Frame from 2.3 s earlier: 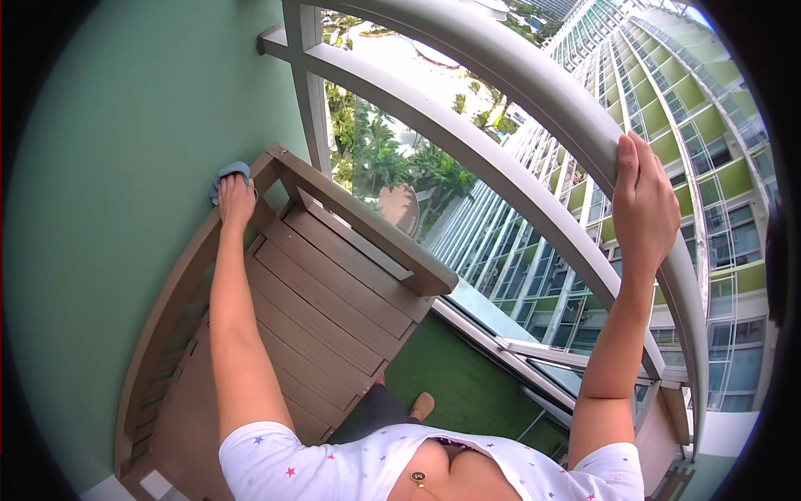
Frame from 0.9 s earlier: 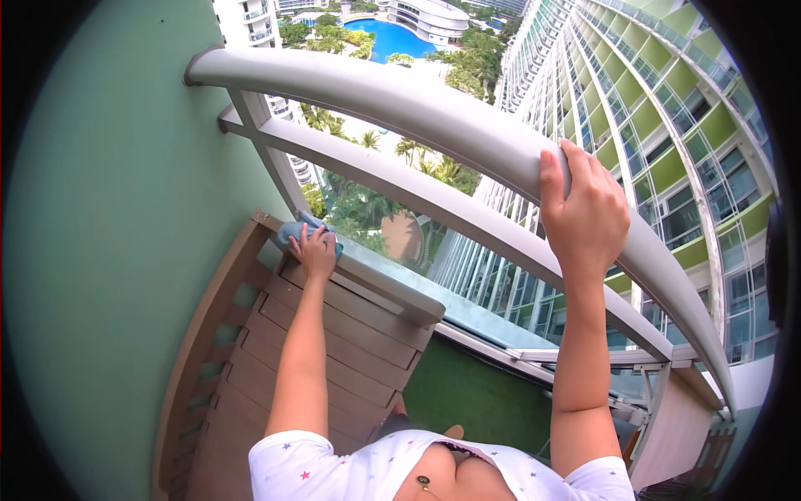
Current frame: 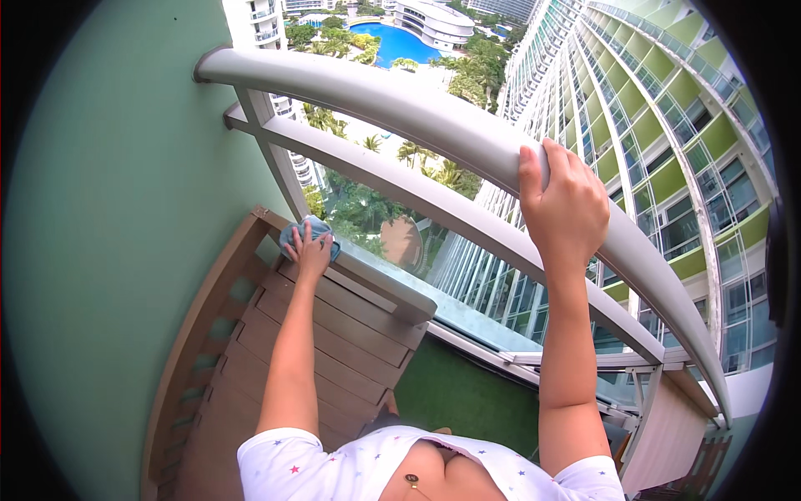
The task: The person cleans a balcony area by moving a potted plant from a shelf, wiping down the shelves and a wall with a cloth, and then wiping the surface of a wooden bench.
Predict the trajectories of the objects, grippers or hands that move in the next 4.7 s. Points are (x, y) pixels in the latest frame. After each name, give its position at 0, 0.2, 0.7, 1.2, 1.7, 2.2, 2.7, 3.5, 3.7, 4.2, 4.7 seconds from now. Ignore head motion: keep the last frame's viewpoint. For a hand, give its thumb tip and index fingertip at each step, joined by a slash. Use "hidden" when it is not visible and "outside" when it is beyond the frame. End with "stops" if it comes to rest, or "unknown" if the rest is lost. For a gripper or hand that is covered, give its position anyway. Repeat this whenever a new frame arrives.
blue cleaning cloth: (308, 238) (331, 250) (340, 258) (412, 306) (356, 249) (349, 268) (374, 277) (340, 359) (342, 375) (297, 339) (279, 291)
left hand: (329, 237)/(324, 235) (358, 255)/(357, 250) (350, 247)/(315, 245) (382, 277)/(386, 278) (384, 263)/(374, 254) (379, 262)/(370, 264) (405, 276)/(405, 276) (340, 376)/(338, 347) (332, 367)/(328, 355) (326, 352)/(317, 334) (298, 281)/(290, 267)
right hand: (528, 152)/(552, 149) (526, 151)/(549, 149) (518, 143)/(540, 146) (524, 147)/(546, 155) (525, 148)/(546, 158) (517, 140)/(538, 147) (519, 140)/(539, 150) (378, 285)/(370, 262) (375, 291)/(367, 261) (380, 289)/(372, 258) (383, 291)/(376, 256)

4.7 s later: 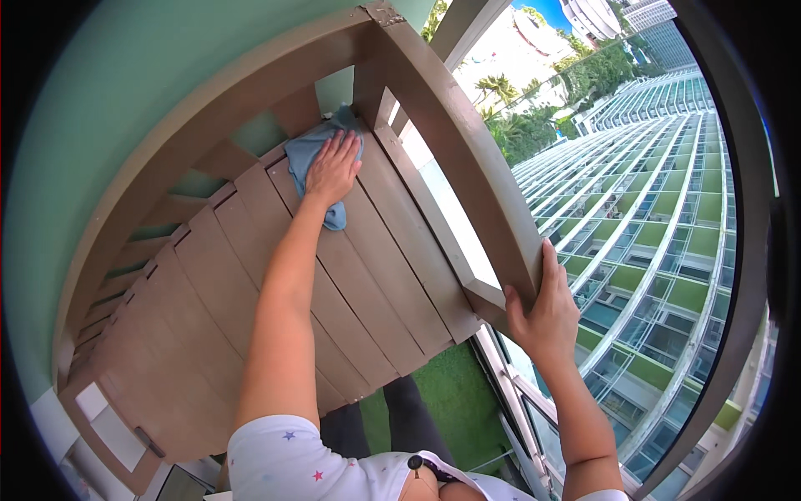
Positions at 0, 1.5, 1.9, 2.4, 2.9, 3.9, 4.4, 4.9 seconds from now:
blue cleaning cloth: (322, 163) (389, 224) (428, 335) (304, 185) (370, 332) (228, 303) (394, 376) (361, 366)
left hand: (360, 163)/(359, 138) (415, 235)/(419, 213) (427, 353)/(447, 342) (328, 186)/(327, 158) (376, 346)/(392, 326) (230, 299)/(217, 280) (376, 390)/(397, 386) (368, 371)/(373, 353)
right hand: (518, 291)/(552, 239) (522, 286)/(552, 239) (518, 282)/(551, 235) (522, 280)/(555, 232) (522, 283)/(556, 239) (516, 278)/(548, 236) (511, 266)/(541, 228) (523, 275)/(553, 235)

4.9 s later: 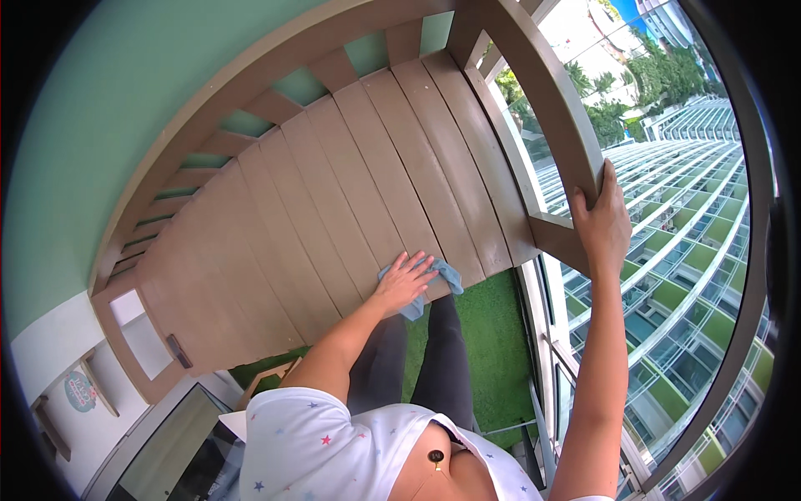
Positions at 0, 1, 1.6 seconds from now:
blue cleaning cloth: (421, 282) (368, 192) (410, 305)
left hand: (427, 288)/(434, 271) (364, 199)/(368, 176) (404, 322)/(414, 309)

